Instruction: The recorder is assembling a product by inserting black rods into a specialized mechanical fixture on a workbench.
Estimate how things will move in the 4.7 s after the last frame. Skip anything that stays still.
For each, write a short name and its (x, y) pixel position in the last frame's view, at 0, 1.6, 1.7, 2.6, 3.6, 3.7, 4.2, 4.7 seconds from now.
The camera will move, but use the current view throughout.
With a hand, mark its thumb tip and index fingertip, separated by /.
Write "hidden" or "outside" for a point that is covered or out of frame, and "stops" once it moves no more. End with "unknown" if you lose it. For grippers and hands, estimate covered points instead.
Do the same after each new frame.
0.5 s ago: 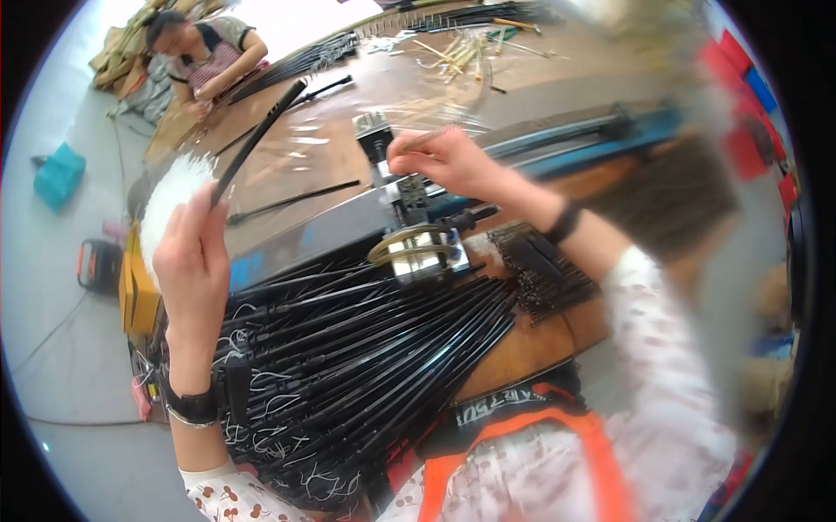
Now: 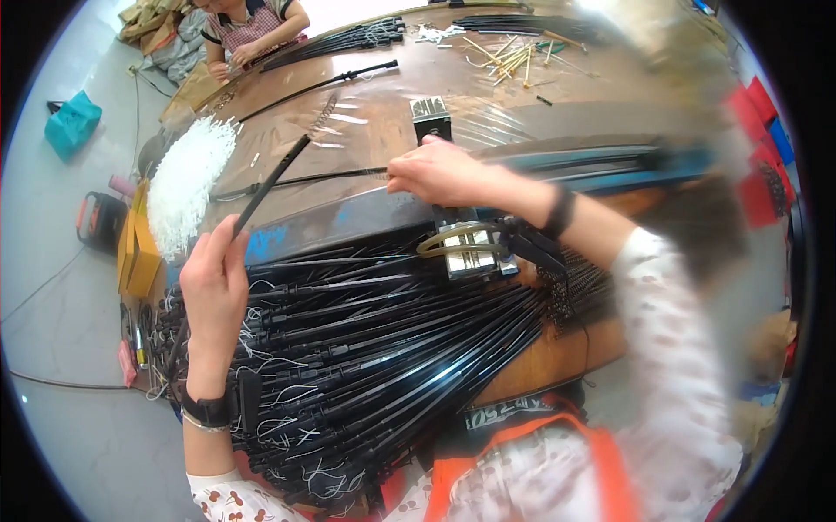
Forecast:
black umbrella shaft rod: (232, 235) (312, 213) (315, 212) (287, 203) stops
black umbrella shaft rod: hidden hidden hidden (388, 301) (495, 248) (506, 224) (506, 163) (453, 183)
long coil spring: hidden hidden hidden (597, 265) (610, 233) (620, 227) (614, 191) (577, 208)
left hand: (236, 237)/(232, 219) (401, 185)/(392, 187) (400, 185)/(391, 189) (406, 297)/(407, 294) (509, 263)/(544, 241) (508, 247)/(542, 226) (520, 179)/(542, 161) (457, 190)/(486, 173)
right hand: (398, 187)/(405, 181) (539, 237)/(539, 218) (529, 236)/(528, 217) (583, 279)/(580, 268) (596, 254)/(611, 213) (607, 237)/(623, 200) (623, 194)/(635, 167) (584, 207)/(597, 172)

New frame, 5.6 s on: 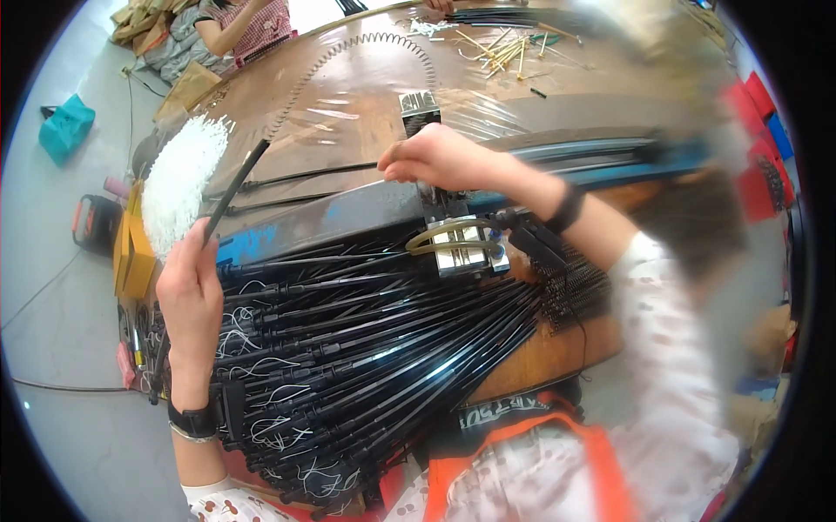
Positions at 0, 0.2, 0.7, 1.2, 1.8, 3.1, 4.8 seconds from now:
black umbrella shaft rod: (209, 232) (212, 227) (292, 203) (298, 208) (325, 202) (291, 204) hidden
black umbrella shaft rod: hidden hidden hidden hidden hidden (351, 291) (527, 181)
long coil spring: (353, 42) (295, 122) hidden hidden hidden hidden hidden
long coil spring: hidden hidden hidden hidden hidden (570, 251) (614, 214)
sliding metal fixture carriage: (653, 150) (653, 150) (622, 145) (626, 147) (645, 145) stops
left hand: (201, 245)/(199, 222) (207, 240)/(206, 217) (398, 177)/(395, 174) (406, 181)/(399, 181) (396, 180)/(386, 185) (395, 285)/(399, 273) (552, 199)/(561, 193)
right hand: (386, 175)/(383, 167) (419, 167)/(420, 161) (616, 144)/(616, 143) (623, 153)/(618, 144) (534, 228)/(530, 209) (549, 250)/(549, 242) (593, 219)/(606, 172)

